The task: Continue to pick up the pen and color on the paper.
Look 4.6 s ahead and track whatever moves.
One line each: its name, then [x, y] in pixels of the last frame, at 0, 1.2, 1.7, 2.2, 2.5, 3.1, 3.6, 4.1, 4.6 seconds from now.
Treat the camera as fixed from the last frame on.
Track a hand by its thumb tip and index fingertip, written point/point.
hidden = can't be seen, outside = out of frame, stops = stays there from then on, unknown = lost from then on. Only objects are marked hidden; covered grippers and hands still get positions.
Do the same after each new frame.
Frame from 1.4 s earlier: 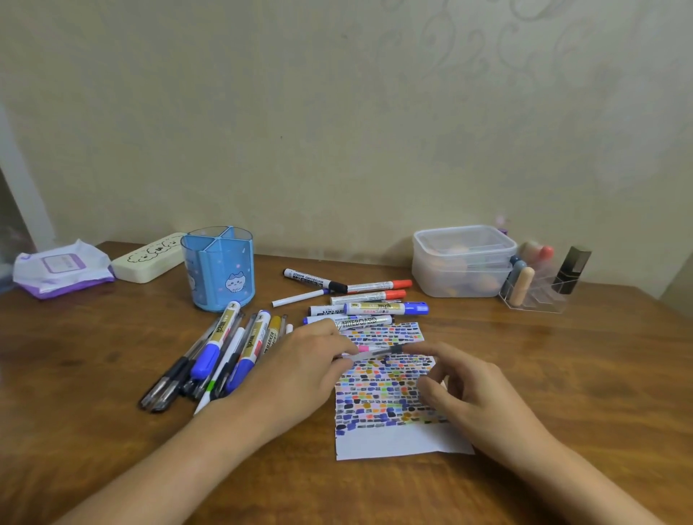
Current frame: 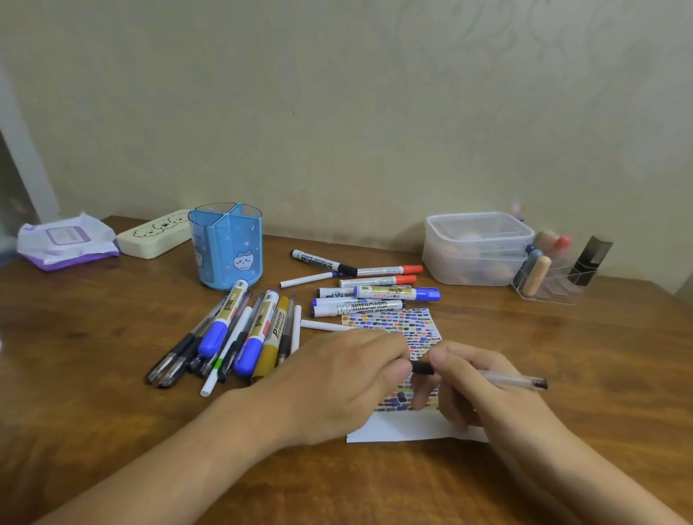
clear gel pen with black grip: [476, 377] [435, 367] stops
left hand: [410, 362]/[395, 376] [360, 434]/[378, 379] stops
right hand: [418, 340]/[413, 382] [380, 405]/[380, 408] [377, 406]/[377, 412] stops

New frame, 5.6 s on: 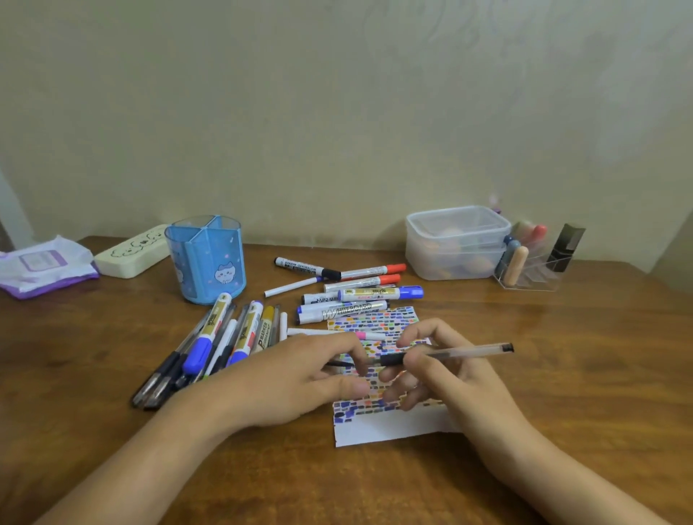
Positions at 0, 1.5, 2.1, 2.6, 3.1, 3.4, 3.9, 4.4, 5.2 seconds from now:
clear gel pen with black grip: [439, 354] [395, 355] [395, 354] [292, 318] [267, 326] [252, 330] [228, 337] stops
slim white marker with pink band: [338, 333] [338, 333] [338, 333] [338, 333] [338, 333] [338, 333] [347, 351] [376, 347] [409, 359]
left hand: [379, 384]/[375, 371] [370, 356]/[360, 371] [377, 351]/[383, 351] [310, 320]/[317, 321] [245, 309]/[247, 315] [310, 316]/[319, 300] [338, 340]/[360, 317] [375, 359]/[371, 355] [383, 363]/[382, 360]
right hand: [397, 345]/[396, 348] [406, 352]/[401, 362] [419, 334]/[413, 369] [410, 341]/[403, 327] [415, 349]/[402, 357] [415, 349]/[402, 362] [412, 352]/[399, 363] [397, 375]/[372, 335] [404, 348]/[393, 358]

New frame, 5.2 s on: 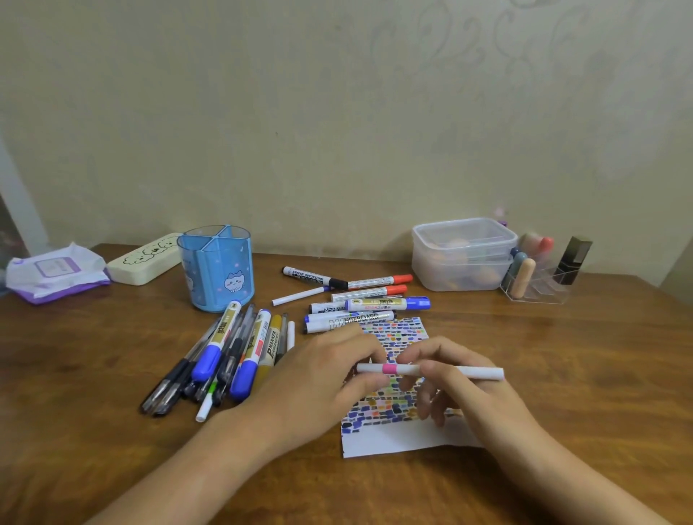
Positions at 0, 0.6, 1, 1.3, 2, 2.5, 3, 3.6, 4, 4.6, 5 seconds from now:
slim white marker with pink band: [417, 370] [424, 380] [443, 380] [450, 371] [421, 392] stops
left hand: [391, 374]/[390, 371] [388, 381]/[382, 391] [361, 361]/[396, 352] [357, 376]/[376, 367] [367, 444]/[381, 365] [363, 444]/[378, 366] [362, 447]/[378, 370] stops
right hand: [412, 359]/[401, 369] [412, 360]/[398, 389] [415, 358]/[398, 385] [405, 384]/[401, 391] [383, 413]/[380, 418] [380, 413]/[379, 418] [385, 412]/[384, 421] [386, 414]/[383, 422] [380, 414]/[380, 422] [385, 412]/[384, 421] [378, 412]/[380, 422]

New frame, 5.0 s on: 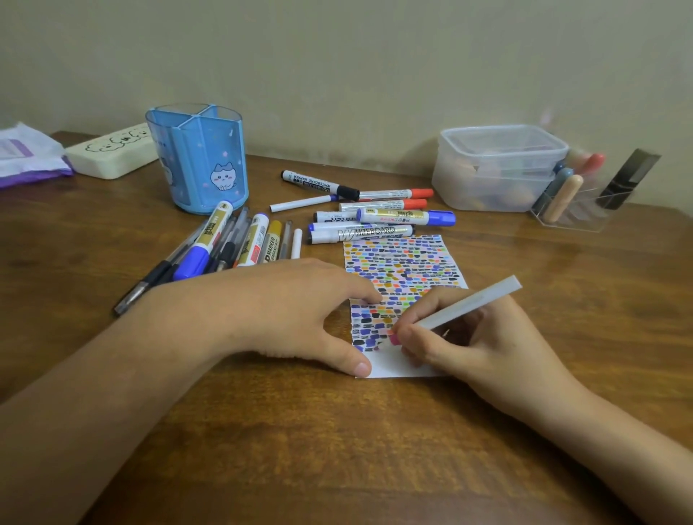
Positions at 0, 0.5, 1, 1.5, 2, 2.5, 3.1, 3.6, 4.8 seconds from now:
slim white marker with pink band: [455, 310] [460, 308] [461, 307] [461, 307] [462, 310] [463, 310] [514, 278] [509, 265] [478, 270]
left hand: [377, 366]/[396, 290] [377, 369]/[395, 291] [378, 368]/[397, 291] [379, 367]/[397, 290] [378, 365]/[396, 288] [378, 365]/[396, 288] [381, 369]/[401, 283] [360, 271]/[394, 264] [378, 299]/[424, 248]
right hand: [399, 330]/[401, 341] [407, 330]/[408, 340] [408, 332]/[407, 342] [407, 332]/[408, 340] [407, 337]/[404, 343] [406, 338]/[404, 343] [451, 277]/[450, 281] [472, 257]/[463, 271] [463, 268]/[445, 274]

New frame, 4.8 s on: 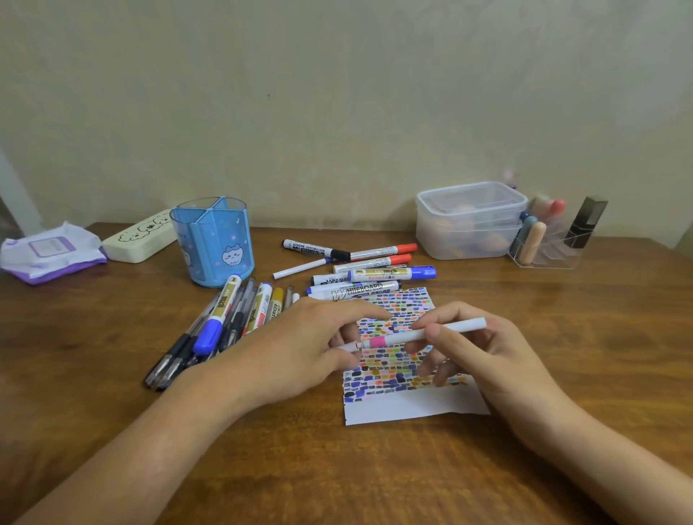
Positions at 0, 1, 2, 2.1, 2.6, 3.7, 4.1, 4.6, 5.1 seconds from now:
slim white marker with pink band: [422, 333] [412, 341] [302, 357] [300, 361] [305, 310] stops
white whiteboard marker with black end: [355, 290] [355, 290] [355, 290] [355, 290] [355, 290] [380, 302] [389, 323] [391, 323] [423, 320]
left hand: [366, 353]/[400, 307] [378, 344]/[366, 355] [326, 337]/[322, 341] [327, 334]/[322, 337] [343, 299]/[340, 279] [393, 273]/[395, 270] [423, 289]/[415, 286] [383, 331]/[373, 328] [402, 330]/[413, 321]
right hand: [428, 325]/[416, 330] [426, 336]/[414, 342] [435, 324]/[417, 323] [435, 325]/[415, 325] [433, 329]/[420, 332] [439, 329]/[422, 327] [433, 338]/[417, 334] [433, 342]/[418, 340] [420, 316]/[401, 339]

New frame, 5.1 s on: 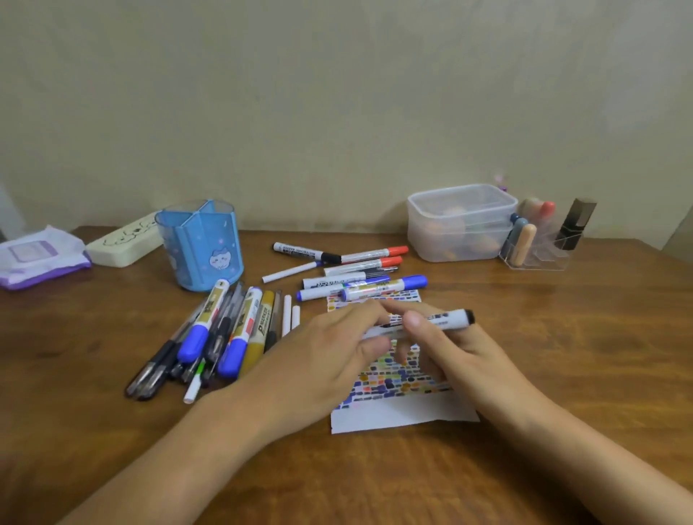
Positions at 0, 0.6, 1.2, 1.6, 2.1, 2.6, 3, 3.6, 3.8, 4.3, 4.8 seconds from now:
white whiteboard marker with black end: [412, 325] [416, 342] [443, 325] [441, 346] [437, 353] [432, 357] [433, 356] [437, 353] [433, 359] [436, 354] [445, 342]
left hand: [391, 335]/[402, 325] [395, 348]/[414, 338] [373, 396]/[371, 337] [351, 424]/[364, 343] [351, 422]/[364, 342] [351, 421]/[364, 343] [351, 421]/[363, 343] [350, 423]/[363, 344] [351, 424]/[362, 346] [351, 423]/[363, 347] [351, 423]/[366, 342]
right hand: [408, 320]/[391, 344] [398, 323]/[367, 320] [427, 306]/[396, 312] [394, 362]/[388, 364] [382, 381]/[381, 374] [377, 387]/[377, 378] [382, 385]/[379, 379] [382, 385]/[382, 378] [376, 387]/[379, 381] [385, 379]/[385, 377] [393, 360]/[395, 355]

